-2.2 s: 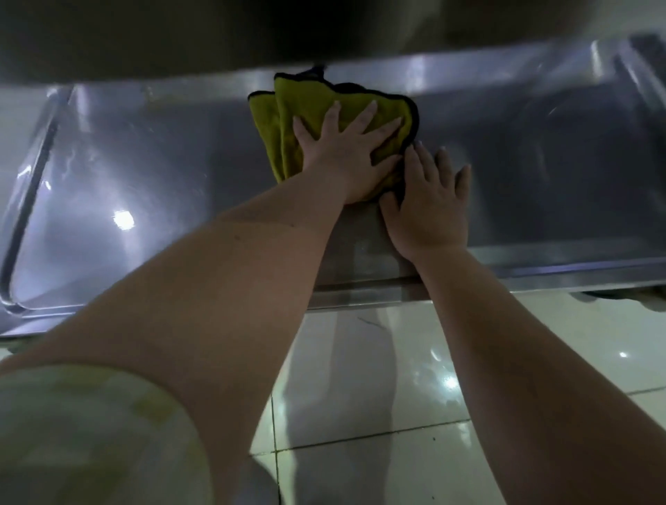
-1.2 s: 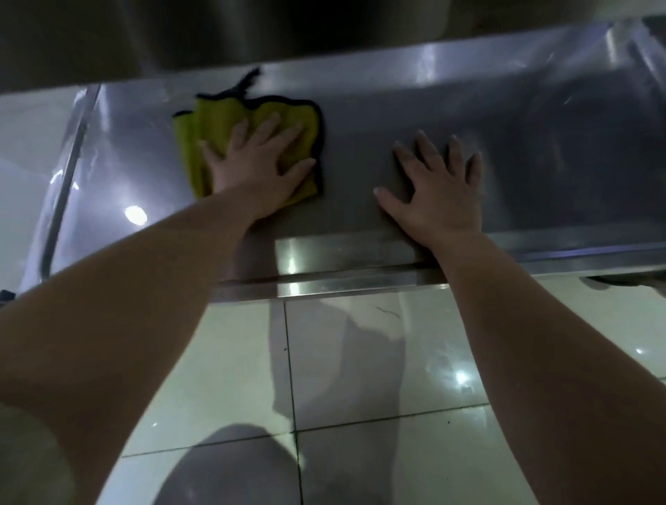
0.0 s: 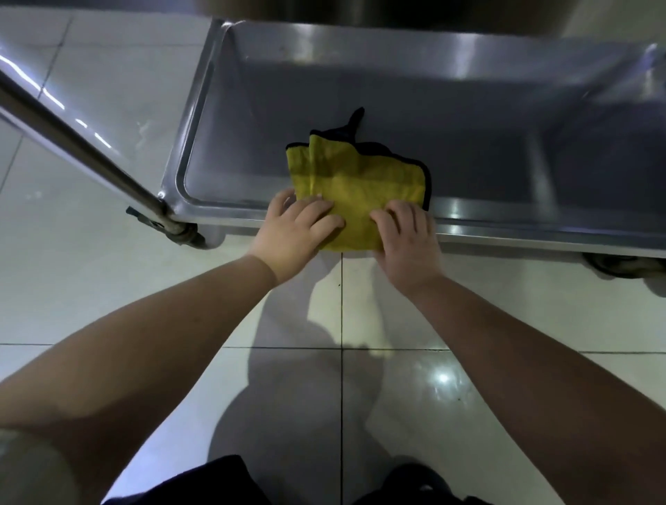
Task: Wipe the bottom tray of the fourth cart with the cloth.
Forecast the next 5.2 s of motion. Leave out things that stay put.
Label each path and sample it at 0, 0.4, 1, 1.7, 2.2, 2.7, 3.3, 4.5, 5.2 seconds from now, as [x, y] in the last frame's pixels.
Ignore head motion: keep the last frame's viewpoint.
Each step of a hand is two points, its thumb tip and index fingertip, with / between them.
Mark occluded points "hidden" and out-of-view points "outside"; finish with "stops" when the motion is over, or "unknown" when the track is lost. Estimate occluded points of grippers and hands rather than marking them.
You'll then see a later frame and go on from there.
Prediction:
yellow cloth with black trim: [357, 190] [319, 182] hidden hidden hidden hidden hidden hidden hidden
left hand: [317, 246]/[332, 223] [270, 189]/[283, 168] unknown
right hand: [382, 251]/[380, 218] [376, 195]/[358, 174] unknown

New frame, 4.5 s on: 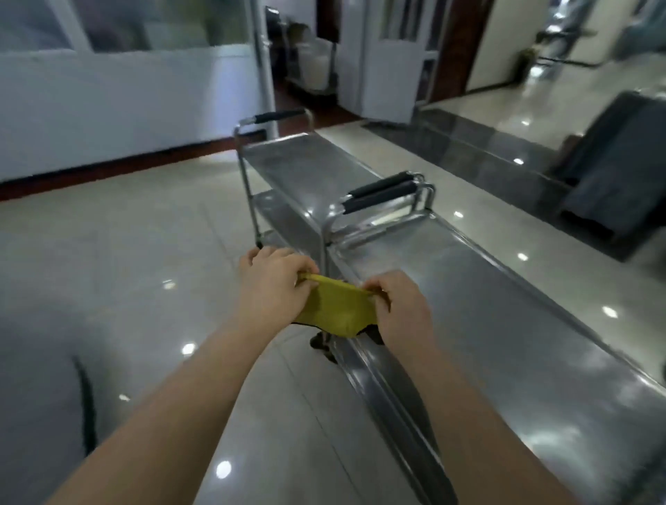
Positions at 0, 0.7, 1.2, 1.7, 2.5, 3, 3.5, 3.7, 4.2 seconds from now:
yellow cloth with black trim: [337, 306] [368, 327] [367, 414] [450, 457] [456, 442] [485, 455] outside [463, 463] [449, 441]
left hand: [311, 276]/[316, 272] [358, 307]/[364, 306] [368, 394]/[372, 393] [437, 392]/[447, 391] [447, 402]/[462, 397] [449, 405]/[463, 397] [449, 405]/[462, 396] [448, 405]/[462, 395] [419, 363]/[432, 355]
right hand: [379, 297]/[366, 292] [399, 337]/[392, 330] [394, 440]/[391, 425] [436, 428]/[456, 428] [441, 407]/[457, 402] [471, 419]/[489, 415] [502, 474]/[526, 479] [451, 426]/[470, 423] [438, 409]/[455, 406]

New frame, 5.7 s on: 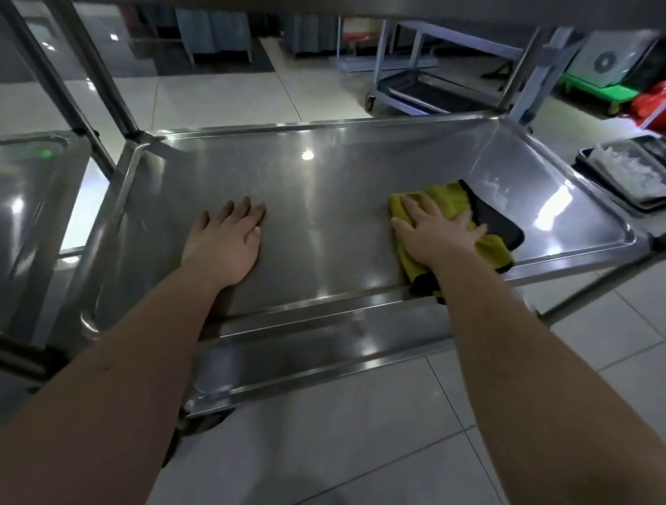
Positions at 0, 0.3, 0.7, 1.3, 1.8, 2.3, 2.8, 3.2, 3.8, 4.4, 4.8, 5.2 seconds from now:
yellow cloth with black trim: [454, 234] [316, 251] [489, 241] [326, 269] [253, 241] [183, 282] [151, 261] [207, 299] [226, 251] [292, 299] [289, 311] [338, 385]
left hand: [255, 225]/[262, 200] [250, 225]/[255, 199] [260, 228]/[264, 202] [181, 238]/[181, 211] [130, 254]/[129, 221] [204, 251]/[173, 216] [200, 248]/[166, 213] [262, 294]/[240, 249] [270, 245]/[246, 211] [251, 264]/[236, 230] [260, 278]/[237, 279] [322, 385]/[306, 346]
right hand: [396, 214]/[407, 193] [260, 245]/[262, 216] [433, 215]/[445, 196] [262, 261]/[267, 227] [180, 244]/[186, 217] [273, 235]/[273, 213] [280, 248]/[285, 216] [279, 250]/[284, 219] [301, 224]/[296, 203] [264, 249]/[284, 229] [266, 283]/[280, 245] [353, 401]/[356, 329]

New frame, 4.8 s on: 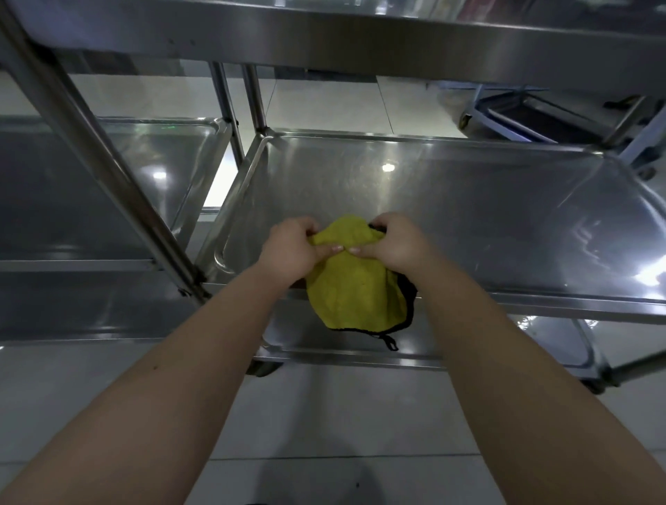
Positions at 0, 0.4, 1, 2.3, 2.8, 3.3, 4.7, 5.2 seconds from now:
yellow cloth with black trim: [357, 278] [388, 332] [399, 345] [420, 322] [323, 313] [293, 322] [378, 327] [520, 341]
left hand: [342, 246]/[324, 244] [377, 325]/[371, 296] [372, 329]/[370, 318] [294, 331]/[293, 307] [290, 330]/[286, 305] [288, 330]/[288, 307] [401, 333]/[379, 310] [542, 362]/[528, 332]
right hand: [345, 251]/[360, 226] [396, 350]/[411, 295] [409, 329]/[428, 304] [395, 317]/[402, 301] [312, 316]/[309, 299] [284, 330]/[276, 328] [537, 359]/[557, 344] [571, 350]/[580, 332]

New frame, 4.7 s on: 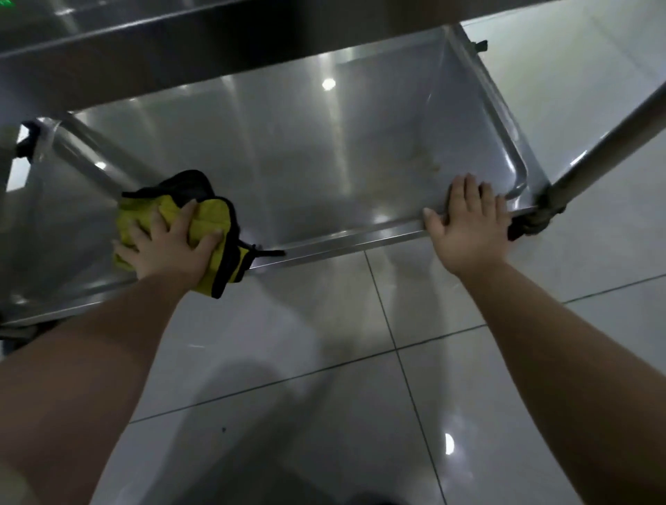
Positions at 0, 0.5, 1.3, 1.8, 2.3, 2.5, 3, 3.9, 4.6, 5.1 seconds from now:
yellow cloth with black trim: [182, 231] [401, 190] [456, 162] [317, 156] [464, 180] [412, 177] [191, 205] [126, 235] [40, 246] [60, 264]
left hand: [217, 230]/[190, 205] [432, 213]/[416, 172] [487, 184]/[481, 143] [343, 162]/[321, 135] [487, 213]/[478, 165] [433, 193]/[421, 158] [220, 205]/[194, 187] [125, 251]/[114, 220] [92, 240]/[89, 214] [75, 296]/[108, 260]
right hand: [430, 210]/[463, 178] [482, 181]/[499, 148] [479, 178]/[516, 148] [466, 182]/[506, 149] [480, 174]/[482, 146] [485, 164]/[488, 136] [443, 199]/[462, 163] [278, 231]/[285, 192] [202, 234]/[206, 204] [193, 233]/[203, 204]

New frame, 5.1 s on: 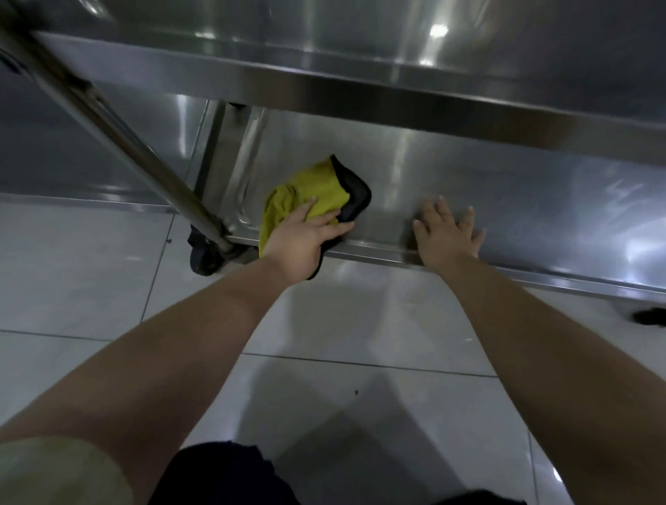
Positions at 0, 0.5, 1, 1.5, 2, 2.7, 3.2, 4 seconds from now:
yellow cloth with black trim: [310, 208] [248, 199] hidden hidden hidden hidden hidden hidden
left hand: [311, 240]/[349, 220] [276, 248]/[357, 261] unknown
right hand: [419, 221]/[428, 198] [343, 159]/[297, 204] unknown

